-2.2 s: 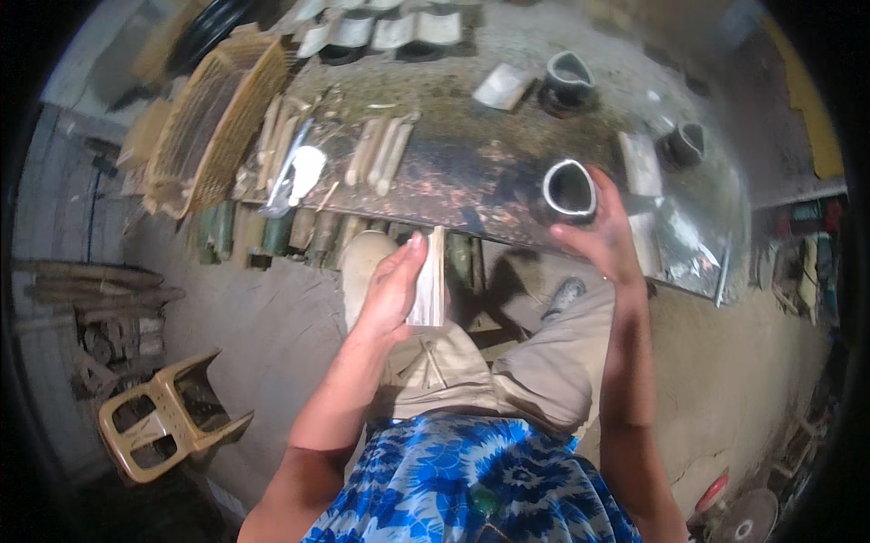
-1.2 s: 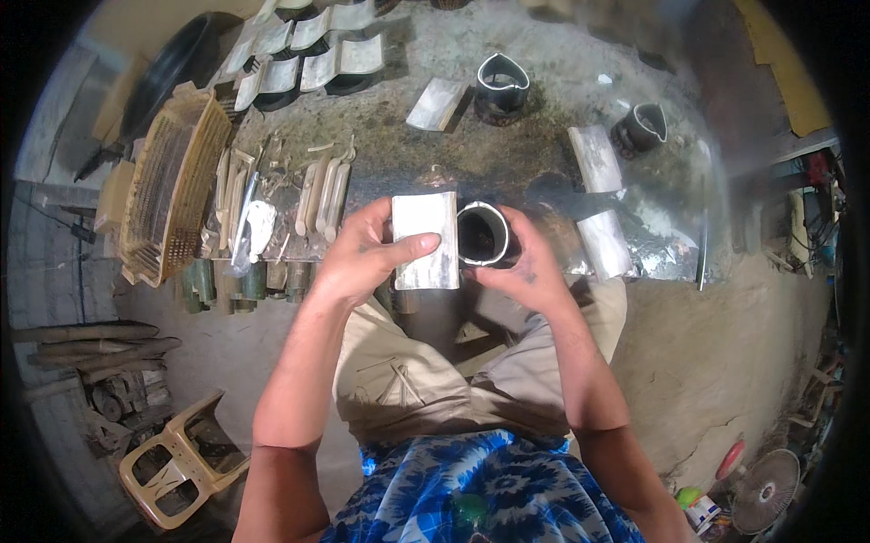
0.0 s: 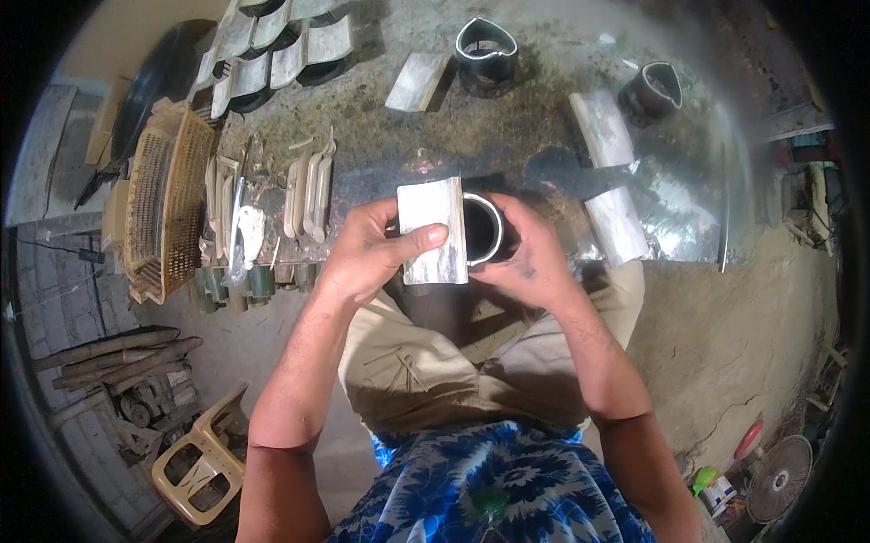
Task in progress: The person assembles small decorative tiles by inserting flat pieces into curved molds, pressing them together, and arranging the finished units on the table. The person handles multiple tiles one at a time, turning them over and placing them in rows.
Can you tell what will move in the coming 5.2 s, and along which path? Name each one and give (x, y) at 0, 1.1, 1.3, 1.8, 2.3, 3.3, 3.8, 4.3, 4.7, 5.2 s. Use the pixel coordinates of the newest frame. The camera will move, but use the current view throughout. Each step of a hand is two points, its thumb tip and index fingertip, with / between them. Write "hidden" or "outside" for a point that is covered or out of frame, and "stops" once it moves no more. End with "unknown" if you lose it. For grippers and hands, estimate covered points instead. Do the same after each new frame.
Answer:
curved pale bamboo tile: (617, 225) (617, 225) (617, 225) (617, 225) (610, 219) (507, 219) stops
left hand: (444, 233)/(436, 212) (445, 233)/(436, 212) (444, 232)/(436, 212) (446, 232)/(436, 204) (444, 216)/(437, 195) (452, 218)/(447, 195) (451, 221)/(448, 201) stops
right hand: (470, 268)/(479, 199) (470, 267)/(479, 197) (470, 266)/(479, 198) (514, 269)/(535, 195) (613, 220)/(615, 197) (497, 223)/(496, 191) (497, 228)/(494, 191) stops

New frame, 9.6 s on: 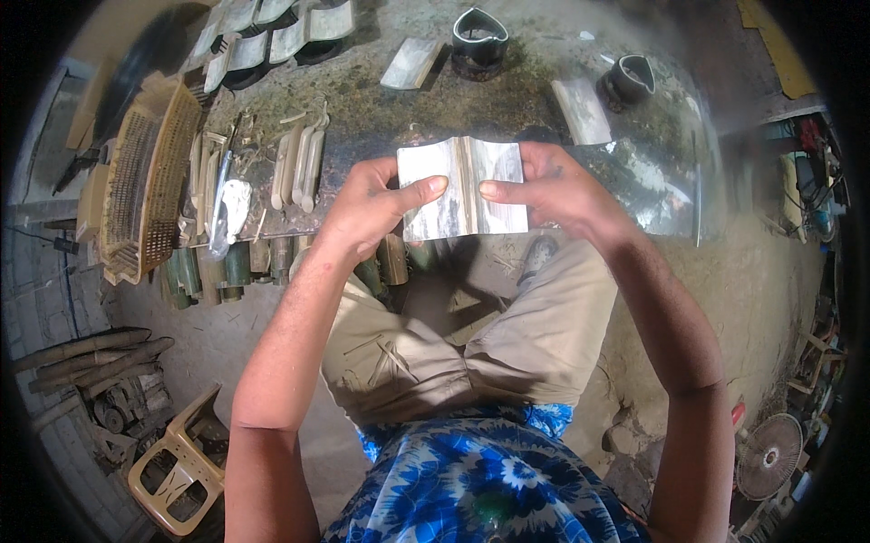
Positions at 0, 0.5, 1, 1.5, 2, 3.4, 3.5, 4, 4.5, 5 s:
dark bamboo cup with white rim: hidden hidden hidden (499, 201) (511, 156) (520, 128) (521, 127) (525, 125) (523, 161) (508, 145)
curved pale bamboo tile: (434, 190) (433, 189) (433, 188) (448, 158) (510, 90) (533, 68) (535, 64) (536, 61) (546, 96) (548, 81)
curved pale bamboo tile: (496, 186) (496, 185) (496, 185) (511, 136) hidden hidden hidden hidden (549, 53) (497, 26)
left hand: (443, 183)/(438, 174) (445, 182)/(437, 175) (375, 178)/(374, 167) (458, 219)/(446, 193) (485, 165)/(480, 150) (516, 162)/(475, 135) (518, 159)/(477, 134) (520, 153)/(479, 134) (519, 186)/(478, 118) (503, 170)/(455, 100)
right hand: (487, 188)/(479, 170) (488, 189)/(480, 171) (557, 158)/(551, 143) (472, 201)/(485, 165) (538, 138)/(504, 134) (550, 123)/(504, 122) (550, 122)/(504, 121) (553, 119)/(506, 120) (526, 156)/(520, 117) (513, 145)/(519, 110)

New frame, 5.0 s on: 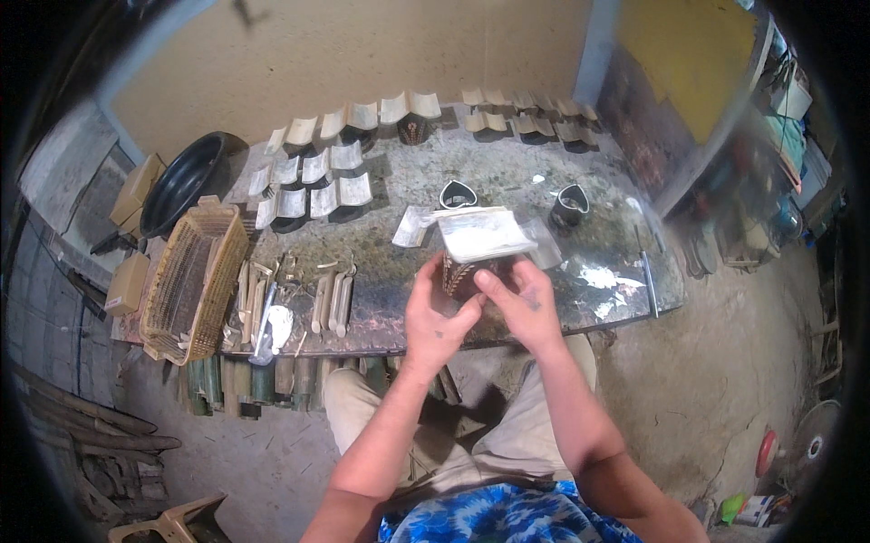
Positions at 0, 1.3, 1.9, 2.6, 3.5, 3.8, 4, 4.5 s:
dark bamboo cup with white rim: (470, 277) (506, 302) (637, 212) (616, 204) stops
curved pale bamboo tile: (487, 236) (540, 263) (636, 187) (615, 180) stops
curved pale bamboo tile: (455, 213) (545, 227) (661, 193) (639, 185) stops
curved grey-streaked bamboo tile: (544, 246) (544, 246) (544, 246) (544, 246) (544, 246) (533, 248) (520, 260) (502, 330)
left hand: (477, 297)/(442, 254) (509, 326)/(481, 276) (430, 324)/(420, 303) (432, 325)/(424, 307) (433, 326)/(426, 310) (439, 323)/(432, 307) (473, 312)/(458, 294) (496, 335)/(493, 315)
right hand: (478, 278)/(482, 255) (511, 298)/(525, 259) (614, 199)/(641, 207) (595, 200)/(619, 202) (559, 252)/(566, 255) (538, 256)/(546, 261) (531, 276)/(536, 276) (509, 303)/(503, 289)

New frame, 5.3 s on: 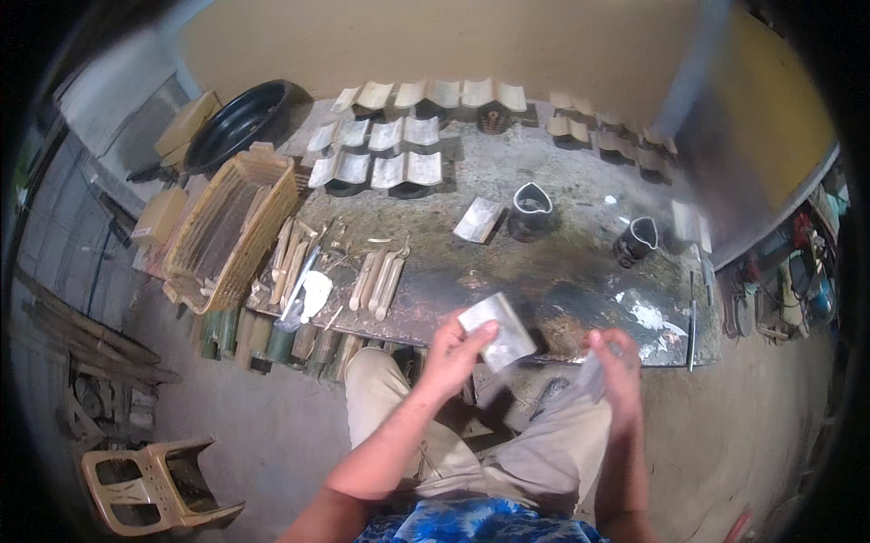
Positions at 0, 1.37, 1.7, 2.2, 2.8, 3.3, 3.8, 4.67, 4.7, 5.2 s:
curved grey-streaked bamboo tile: (496, 333) (447, 361) (443, 357) (441, 337) (430, 334) (483, 314) (494, 314) stops
curved grey-streaked bamboo tile: (591, 376) (649, 316) stops
dark bamboo cup with white rim: (636, 242) (634, 241) (588, 278) (514, 323) stops
left hand: (492, 326)/(492, 317) (444, 356)/(438, 334) (441, 358)/(436, 337) (444, 338)/(435, 316) (418, 342)/(408, 333) (483, 319)/(477, 295) (495, 318)/(491, 297) stops
right hand: (592, 335)/(593, 342) (626, 256)/(640, 226) (577, 304)/(595, 256) (505, 351)/(522, 298) stops

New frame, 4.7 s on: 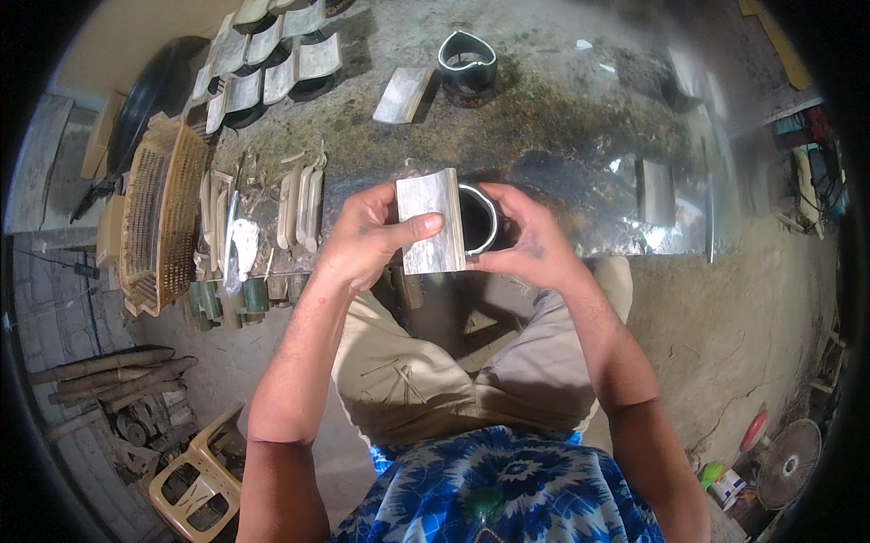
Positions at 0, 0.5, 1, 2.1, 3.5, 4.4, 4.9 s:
curved grey-streaked bamboo tile: (657, 193) (657, 193) (653, 192) (500, 210) stops
right hand: (472, 265)/(473, 191) (469, 265)/(471, 190) (663, 190)/(680, 180) (494, 211)/(488, 196) (488, 219)/(484, 200) stops

